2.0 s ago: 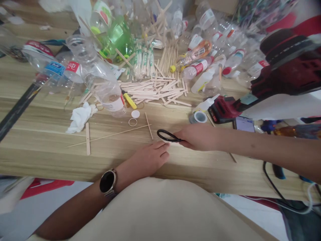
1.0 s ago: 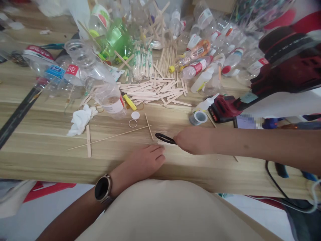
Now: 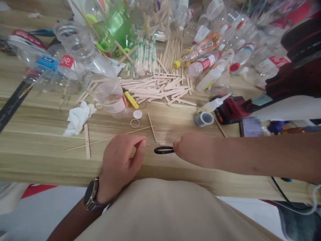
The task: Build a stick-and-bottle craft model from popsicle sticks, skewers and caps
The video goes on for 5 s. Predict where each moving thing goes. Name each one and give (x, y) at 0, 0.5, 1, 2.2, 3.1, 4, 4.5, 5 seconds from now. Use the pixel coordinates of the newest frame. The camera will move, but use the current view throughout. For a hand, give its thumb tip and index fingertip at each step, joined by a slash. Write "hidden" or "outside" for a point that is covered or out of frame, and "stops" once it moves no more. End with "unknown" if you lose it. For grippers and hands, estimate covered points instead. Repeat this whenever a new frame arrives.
black scissors: (174, 149) (191, 155) (197, 158) (186, 146) (198, 152) (197, 148) (198, 147) (196, 140)
wooden popsicle stick: (171, 144) (171, 144) (174, 145) (175, 134) (178, 134) (174, 130) stops
left hand: (141, 142)/(145, 141) (151, 139)/(153, 140) (173, 144)/(169, 145) (171, 144)/(170, 149) (174, 145)/(174, 151) (169, 142)/(172, 145) stops
right hand: (195, 155)/(187, 159) (183, 151)/(191, 161) (185, 152)/(192, 158) (184, 142)/(181, 144) (185, 139)/(183, 147) (181, 133)/(185, 152) (181, 133)/(186, 154) (182, 135)/(181, 145)

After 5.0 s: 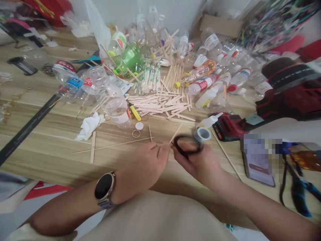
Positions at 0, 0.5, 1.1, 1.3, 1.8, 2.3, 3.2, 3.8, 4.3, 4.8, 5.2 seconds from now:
black scissors: (189, 153) (182, 162) (190, 160) (183, 164) (183, 163) (190, 154) (191, 163) (190, 155) (185, 168) (190, 163) (190, 163)
left hand: (164, 152)/(166, 157) (165, 153)/(166, 158) (164, 153)/(166, 157) (166, 153)/(167, 158) (167, 154)/(168, 157) (165, 155)/(167, 157) (166, 156)/(170, 151) (166, 156)/(169, 157) (168, 158)/(170, 158) (167, 156)/(173, 144) (167, 156)/(177, 138)
right hand: (175, 147)/(176, 156) (174, 149)/(173, 150) (175, 146)/(178, 164) (175, 151)/(172, 152) (175, 151)/(173, 151) (174, 149)/(175, 159) (174, 147)/(175, 163) (175, 150)/(176, 160) (177, 153)/(175, 154) (174, 149)/(180, 168) (174, 144)/(184, 160)

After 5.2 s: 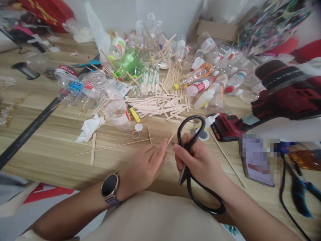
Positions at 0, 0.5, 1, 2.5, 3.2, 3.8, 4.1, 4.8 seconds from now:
black scissors: (188, 163) (187, 162) (180, 155) (189, 164) (187, 165) (187, 167) (188, 167) (186, 171)
wooden popsicle stick: (168, 142) (169, 142) (169, 143) (171, 149) (170, 145) (171, 146) (171, 147) (174, 150)
left hand: (165, 156)/(174, 139) (163, 155)/(171, 140) (163, 154)/(166, 155) (172, 147)/(169, 162) (167, 150)/(168, 159) (167, 153)/(168, 160) (168, 154)/(168, 160) (169, 161)/(171, 164)
right hand: (172, 145)/(182, 160) (172, 144)/(182, 156) (177, 147)/(180, 156) (175, 153)/(182, 163) (175, 153)/(185, 166) (176, 154)/(186, 166) (177, 154)/(186, 165) (183, 159)/(182, 168)

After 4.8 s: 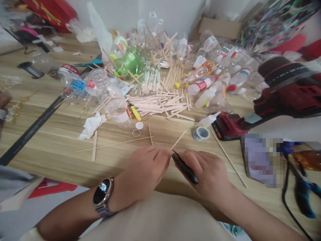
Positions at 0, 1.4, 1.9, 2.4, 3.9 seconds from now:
black scissors: (185, 168) (177, 161) (178, 156) (180, 153) (180, 153)
wooden popsicle stick: (173, 147) (169, 142) (169, 141) hidden (168, 139)
left hand: (169, 158)/(170, 160) (166, 152)/(168, 156) (162, 151)/(165, 154) unknown
right hand: (182, 156)/(181, 165) (177, 147)/(178, 155) (173, 145)/(180, 155) (172, 147)/(178, 157) (172, 144)/(174, 150)

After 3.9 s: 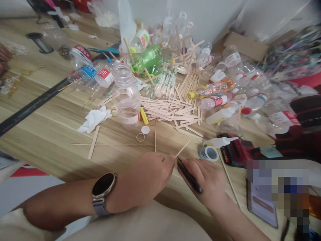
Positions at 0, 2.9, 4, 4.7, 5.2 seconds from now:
black scissors: (190, 176) (202, 197) (205, 188) (204, 186) (204, 191)
wooden popsicle stick: (177, 155) (185, 165) (196, 170) (199, 170) (202, 164)
left hand: (168, 165)/(170, 167) (172, 180)/(177, 172) (192, 174)/(185, 187) (197, 174)/(186, 189) (189, 162)/(185, 174)
right hand: (183, 163)/(182, 169) (193, 179)/(189, 180) (190, 173)/(196, 188) (193, 173)/(193, 182) (198, 168)/(194, 177)

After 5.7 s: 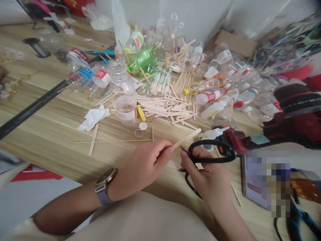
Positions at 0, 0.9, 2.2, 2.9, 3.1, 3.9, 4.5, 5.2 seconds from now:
black scissors: (195, 165) (194, 163) (185, 169) (189, 165) (185, 163) (199, 176) (189, 167) (189, 174)
wooden popsicle stick: (176, 145) (179, 149) (176, 149) (174, 149) (174, 148) (176, 149) (169, 159) (170, 163)
left hand: (172, 148)/(173, 157) (169, 160)/(175, 153) (170, 159)/(173, 157) (165, 157)/(171, 152) (169, 157)/(171, 159) (174, 157)/(167, 175) (167, 164)/(158, 177) (167, 172)/(160, 184)
right hand: (183, 152)/(191, 167) (181, 157)/(181, 163) (180, 157)/(179, 162) (177, 152)/(182, 166) (181, 154)/(180, 161) (184, 162)/(188, 178) (175, 157)/(182, 168) (174, 166)/(183, 175)

